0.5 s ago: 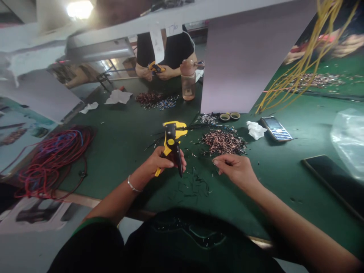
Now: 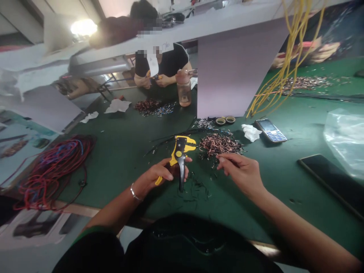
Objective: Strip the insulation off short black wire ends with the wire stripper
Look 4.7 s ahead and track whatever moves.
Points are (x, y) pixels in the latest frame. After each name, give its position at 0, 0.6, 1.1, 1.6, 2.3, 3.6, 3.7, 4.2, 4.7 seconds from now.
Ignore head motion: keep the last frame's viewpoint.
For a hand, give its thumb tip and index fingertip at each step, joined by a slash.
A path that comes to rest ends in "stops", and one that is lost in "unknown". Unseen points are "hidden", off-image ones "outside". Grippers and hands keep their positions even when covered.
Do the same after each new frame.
yellow and black wire stripper: (179, 154) (182, 156) (183, 160) (183, 159) (186, 163) (188, 169) stops
short black wire: (216, 156) (220, 156) (222, 157) (208, 166) (209, 171) (204, 176) stops
left hand: (171, 179)/(190, 161) (177, 181)/(195, 160) (175, 184)/(196, 166) (174, 183)/(196, 167) (178, 189)/(195, 176) (191, 190)/(192, 186) (191, 191)/(192, 186) (193, 190)/(190, 187) (193, 185)/(187, 184)
right hand: (221, 159)/(217, 160) (224, 158)/(219, 158) (229, 162)/(220, 161) (215, 173)/(205, 173) (213, 177)/(208, 181) (210, 184)/(205, 190) (209, 184)/(205, 190) (210, 185)/(204, 192) (210, 183)/(202, 185)

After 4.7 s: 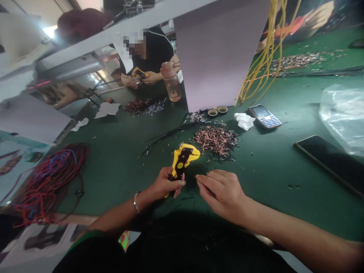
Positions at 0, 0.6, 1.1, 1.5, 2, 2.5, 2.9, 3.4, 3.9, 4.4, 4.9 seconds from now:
yellow and black wire stripper: (180, 165) (175, 165) (175, 167) (175, 168) (176, 168) (176, 169) (176, 168) (175, 168) (177, 166) (167, 155) (172, 156)
short black wire: (194, 177) (203, 158) (201, 161) (201, 160) (201, 159) (201, 160) (202, 160) (201, 160) (201, 161) (199, 160) (201, 157)
left hand: (186, 184)/(181, 183) (170, 192)/(186, 182) (173, 195)/(186, 186) (176, 195)/(186, 187) (176, 196)/(187, 186) (178, 195)/(187, 187) (179, 193)/(185, 188) (182, 193)/(184, 188) (184, 191)/(181, 187) (169, 181)/(180, 170) (166, 186)/(185, 167)
right hand: (202, 181)/(194, 184) (211, 162)/(205, 163) (207, 165)/(203, 165) (208, 164)/(203, 165) (208, 163)/(203, 164) (207, 164)/(203, 166) (208, 164)/(203, 166) (208, 164)/(203, 165) (206, 164)/(202, 165) (205, 164)/(201, 166) (206, 161)/(202, 161)

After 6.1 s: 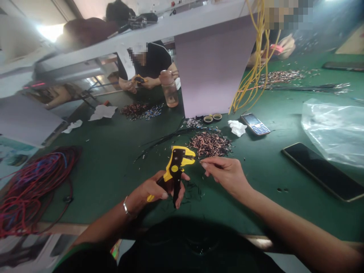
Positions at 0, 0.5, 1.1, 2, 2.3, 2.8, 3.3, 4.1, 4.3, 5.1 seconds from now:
yellow and black wire stripper: (175, 168) (174, 169) (173, 170) (172, 170) (173, 172) (170, 163) (165, 156) (174, 162) (173, 161) (168, 155)
short black wire: (199, 160) (199, 160) (198, 161) (199, 161) (199, 161) (199, 163) (191, 179) (190, 185) (192, 183) (195, 163)
left hand: (165, 200)/(187, 180) (166, 199)/(186, 185) (167, 198)/(182, 189) (174, 198)/(179, 191) (177, 198)/(178, 192) (169, 192)/(177, 182) (175, 179)/(174, 166) (177, 183)/(178, 176) (174, 181)/(175, 173) (166, 178)/(174, 162)
right hand: (204, 165)/(199, 165) (204, 165)/(199, 165) (205, 165)/(199, 166) (204, 165)/(199, 165) (203, 166)/(199, 166) (202, 165)/(199, 168) (196, 180)/(192, 187) (195, 185)/(192, 192) (196, 182)/(196, 189) (199, 166)/(196, 166)

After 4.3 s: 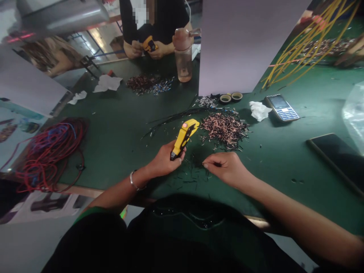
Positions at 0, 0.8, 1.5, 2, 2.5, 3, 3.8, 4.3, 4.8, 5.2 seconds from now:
yellow and black wire stripper: (183, 140) (178, 133) (183, 138) (186, 142) (188, 144) (188, 144) (209, 145) (212, 143) (208, 138) (202, 136)
short black wire: (201, 164) (207, 144) (217, 137) (219, 136) (218, 141) (216, 144) (217, 142) (221, 139) (227, 138) (230, 143)
left hand: (182, 160)/(184, 153) (176, 156)/(183, 141) (174, 161)/(192, 145) (174, 168)/(195, 148) (178, 170)/(197, 148) (188, 171)/(199, 152) (207, 175)/(214, 156) (208, 183)/(215, 155) (197, 171)/(214, 149) (191, 169)/(211, 146)
right hand: (206, 163)/(204, 170) (211, 148)/(206, 148) (221, 140)/(218, 142) (224, 140)/(219, 141) (223, 145)/(215, 146) (223, 147)/(213, 151) (217, 144)/(215, 147) (219, 143)/(217, 145) (234, 143)/(222, 144) (234, 152)/(226, 149)

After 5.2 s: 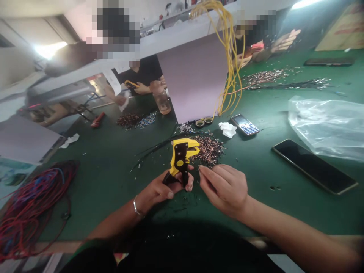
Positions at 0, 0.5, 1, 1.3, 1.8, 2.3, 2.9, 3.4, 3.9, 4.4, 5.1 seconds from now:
yellow and black wire stripper: (180, 163) (176, 166) (174, 168) (177, 169) (178, 167) (178, 166) (184, 177) (184, 173) (180, 165) stops
short black wire: (199, 167) (189, 175) (194, 175) (192, 177) (194, 175) (196, 172) hidden hidden (192, 170) stops
left hand: (173, 197)/(190, 171) (172, 199)/(186, 175) (169, 203)/(188, 174) (172, 202)/(189, 173) (175, 198)/(188, 174) (179, 193)/(187, 172) (176, 185)/(185, 164) (176, 188)/(184, 164) (179, 192)/(188, 174) (178, 194)/(187, 174) (180, 192)/(186, 177)
right hand: (203, 175)/(198, 173) (196, 185)/(190, 185) (199, 184)/(196, 195) (198, 185)/(193, 192) (200, 181)/(195, 188) (201, 175)/(195, 180) (199, 178)/(196, 170) (199, 176)/(195, 173) (199, 173)/(195, 176) stops

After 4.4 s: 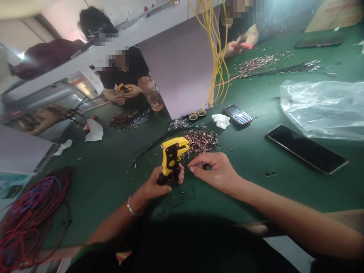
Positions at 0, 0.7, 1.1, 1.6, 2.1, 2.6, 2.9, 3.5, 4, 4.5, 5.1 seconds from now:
yellow and black wire stripper: (172, 162) (172, 162) (171, 160) (172, 159) (173, 155) (149, 141) (142, 139) (138, 141) (129, 142) (127, 144) (138, 144)
short black wire: (188, 167) (188, 166) (189, 165) (189, 164) (189, 157) hidden hidden hidden hidden hidden hidden
left hand: (173, 191)/(182, 170) (176, 188)/(181, 172) (179, 183)/(179, 173) (180, 180)/(177, 175) (179, 181)/(183, 168) (148, 154)/(162, 149) (144, 151)/(157, 146) (143, 150)/(154, 148) (135, 151)/(148, 148) (135, 156)/(146, 153) (146, 157)/(154, 153)
right hand: (192, 167)/(188, 173) (193, 167)/(189, 172) (194, 166)/(190, 171) (194, 165)/(190, 170) (194, 160)/(192, 162) (192, 161)/(190, 162) (190, 167)/(185, 167) (188, 165)/(183, 164) (172, 173)/(167, 173) (179, 183)/(176, 182) (187, 169)/(185, 167)

